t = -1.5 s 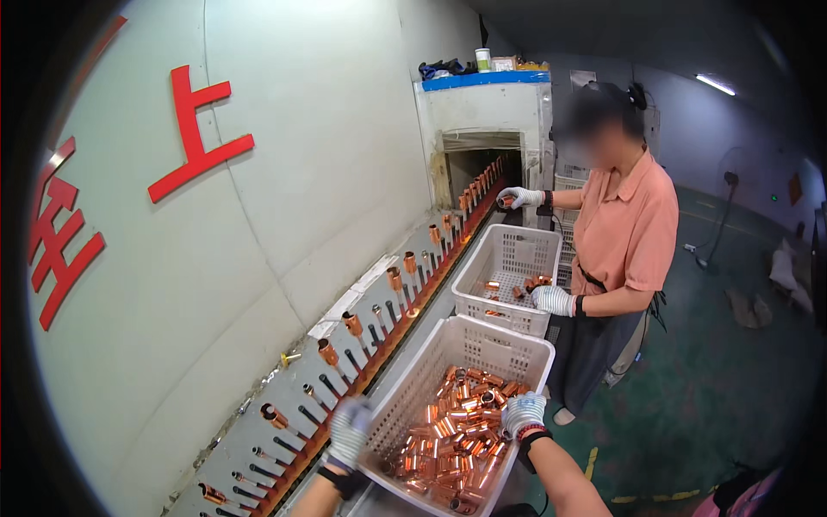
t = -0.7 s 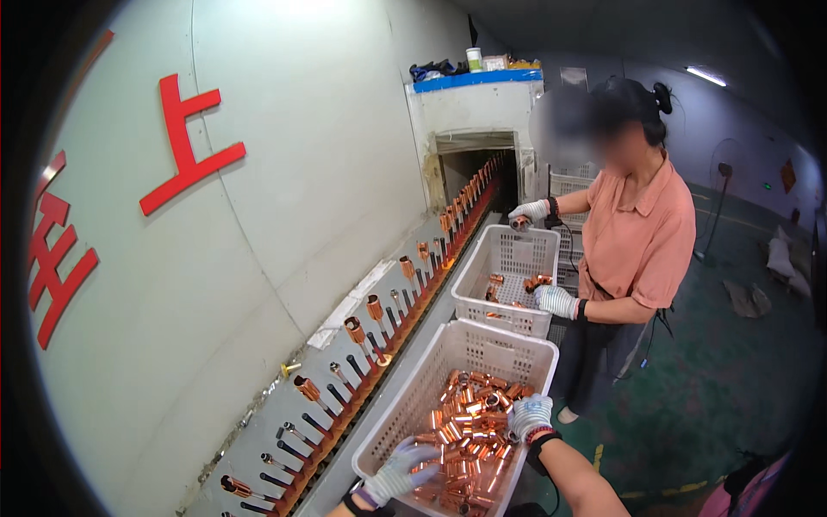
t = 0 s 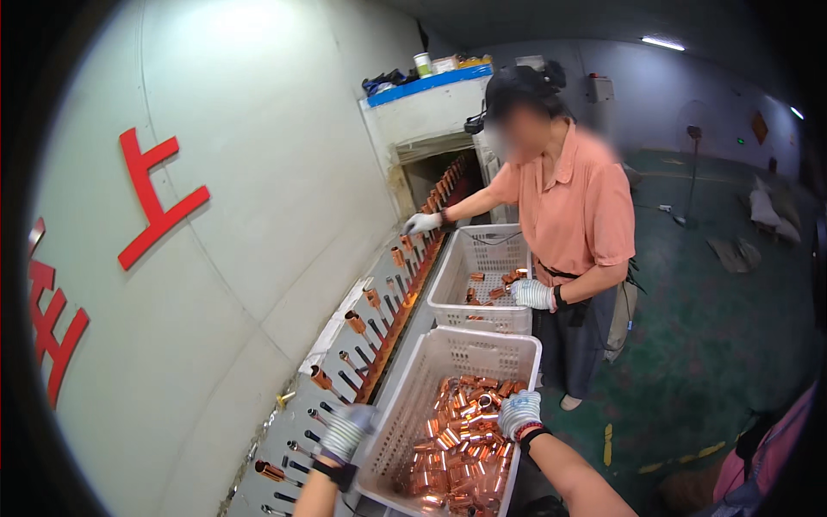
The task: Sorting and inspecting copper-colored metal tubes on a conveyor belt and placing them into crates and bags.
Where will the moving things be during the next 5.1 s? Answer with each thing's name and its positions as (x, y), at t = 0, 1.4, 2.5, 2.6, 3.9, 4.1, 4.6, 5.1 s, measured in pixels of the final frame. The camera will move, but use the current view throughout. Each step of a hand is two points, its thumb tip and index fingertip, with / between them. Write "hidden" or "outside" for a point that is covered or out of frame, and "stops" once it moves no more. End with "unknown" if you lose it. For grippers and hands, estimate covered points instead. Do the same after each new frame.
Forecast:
left hand: (367, 423)/(365, 420) (362, 435)/(367, 433) (386, 430)/(383, 427) (438, 446)/(440, 436) (414, 469)/(412, 461) (419, 464)/(416, 458) (298, 402)/(290, 393) (366, 430)/(374, 428)

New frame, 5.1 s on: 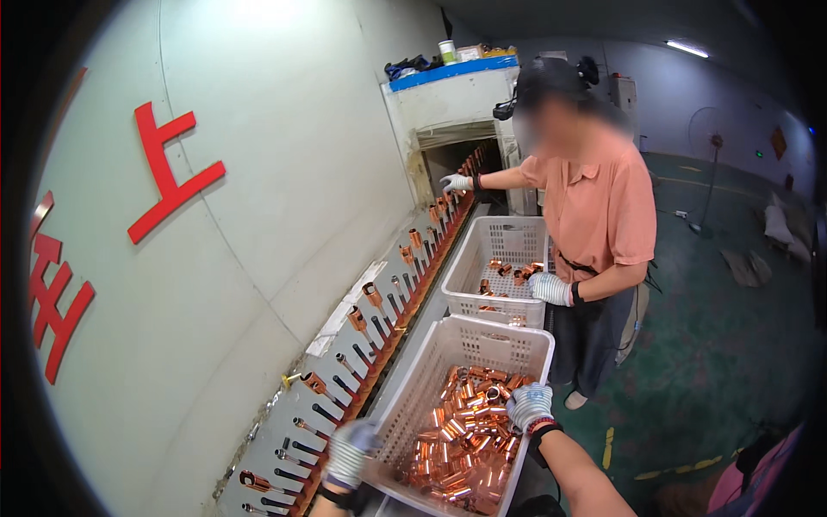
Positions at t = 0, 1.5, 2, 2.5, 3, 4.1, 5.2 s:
copper-colored metal tube: hidden (347, 336) (324, 380) hidden hidden hidden hidden
copper-colored metal tube: hidden hidden hidden (353, 328) (308, 372) hidden hidden
left hand: (365, 426)/(373, 425) (362, 364)/(364, 357) (311, 366)/(317, 365) (422, 452)/(429, 441) (302, 353)/(306, 354) (409, 461)/(409, 455) (273, 433)/(285, 433)
right hand: (510, 401)/(517, 401) (513, 400)/(519, 399) (513, 397)/(519, 397) (514, 398)/(521, 398) (507, 396)/(514, 396) (515, 392)/(519, 390) (506, 420)/(512, 417)

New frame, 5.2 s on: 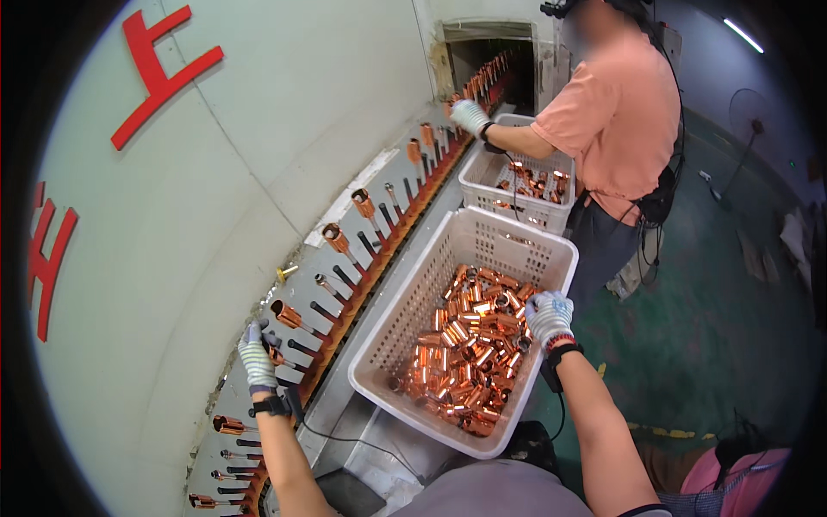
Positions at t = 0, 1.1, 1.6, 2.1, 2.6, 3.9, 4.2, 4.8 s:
left hand: (254, 322)/(268, 324) (417, 314)/(417, 307) (450, 319)/(447, 312) (330, 245)/(313, 243) (398, 228)/(399, 250) (260, 263)/(287, 274) (401, 253)/(406, 267) (391, 280)/(388, 279)
right hand: (529, 307)/(533, 306) (536, 285)/(538, 286) (539, 273)/(541, 273) (543, 273)/(544, 276) (551, 266)/(552, 270) (549, 271)/(552, 276) stops

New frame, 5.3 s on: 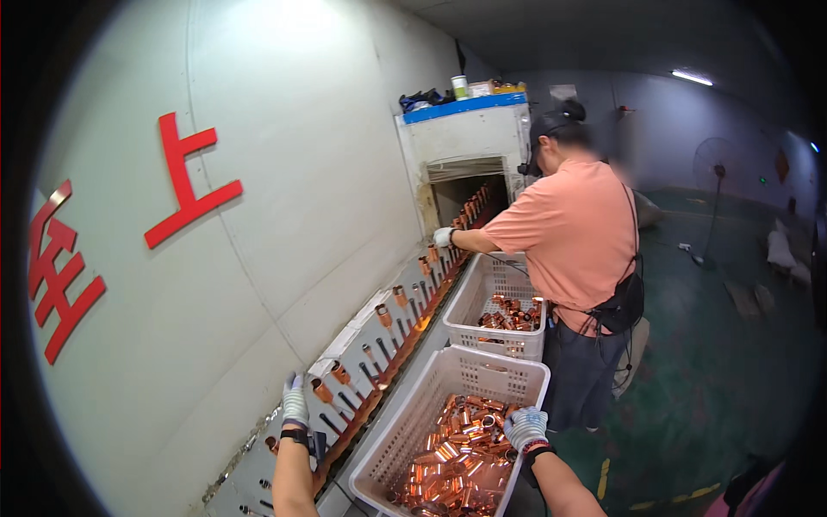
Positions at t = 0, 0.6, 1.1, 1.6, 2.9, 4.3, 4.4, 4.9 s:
copper-colored metal tube: (322, 390) (295, 450) hidden hidden hidden hidden hidden hidden
left hand: (297, 375)/(299, 373) (276, 431)/(291, 438) (312, 479)/(325, 480) (282, 396)/(281, 392) (404, 459)/(406, 456) (317, 443)/(299, 431) (261, 429)/(262, 425) (383, 443)/(376, 426)

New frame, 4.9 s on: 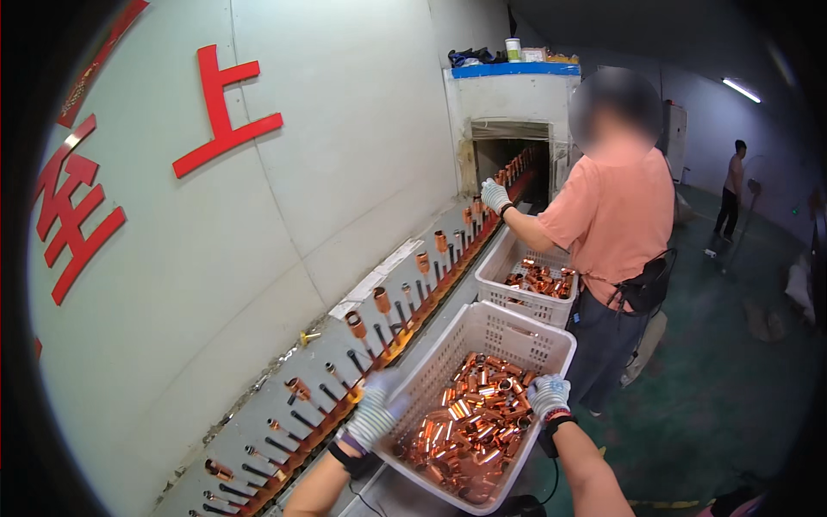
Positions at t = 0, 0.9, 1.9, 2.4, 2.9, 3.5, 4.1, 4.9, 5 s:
left hand: (404, 393)/(399, 374) (371, 315)/(369, 305) (383, 296)/(381, 291) (395, 321)/(400, 329) (432, 450)/(433, 443) (426, 434)/(427, 425) (335, 325)/(339, 333) (412, 430)/(413, 425) (415, 430)/(415, 425)

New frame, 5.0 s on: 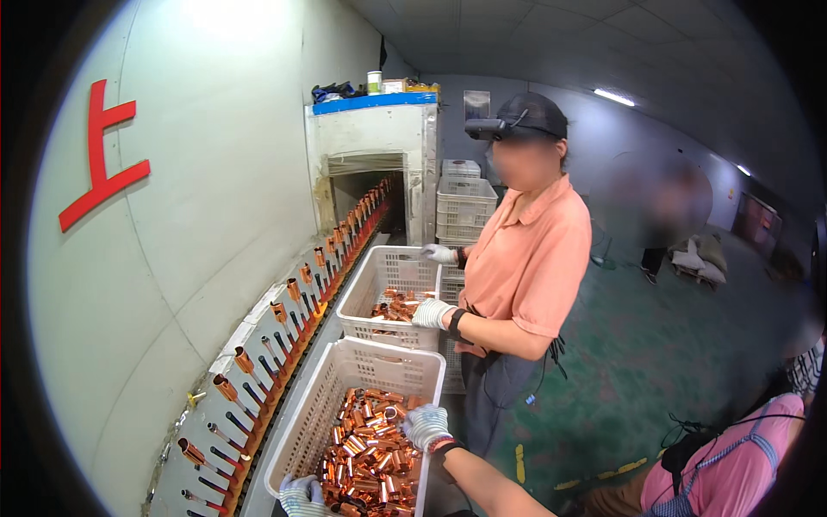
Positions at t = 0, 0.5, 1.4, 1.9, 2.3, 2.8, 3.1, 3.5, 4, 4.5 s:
copper-colored metal tube: hidden hidden (226, 394) (227, 434) hidden hidden hidden hidden hidden hidden
copper-colored metal tube: hidden hidden hidden hidden hidden (230, 384) (231, 400) hidden hidden hidden
left hand: (318, 486)/(316, 481) (321, 485)/(320, 480) (293, 465)/(287, 453) (217, 414)/(229, 416) (318, 462)/(314, 452) (260, 424)/(241, 407) (211, 368)/(221, 370) (221, 378)/(227, 382) (310, 332)/(298, 317) (257, 327)/(264, 333)
right hand: (408, 423)/(416, 422) (411, 423)/(419, 421) (411, 418)/(415, 414) (418, 416)/(421, 413) (411, 419)/(415, 416) (411, 411)/(416, 409) (420, 383)/(422, 382) (426, 359)/(429, 358) (434, 345)/(438, 345) (437, 323)/(440, 324)

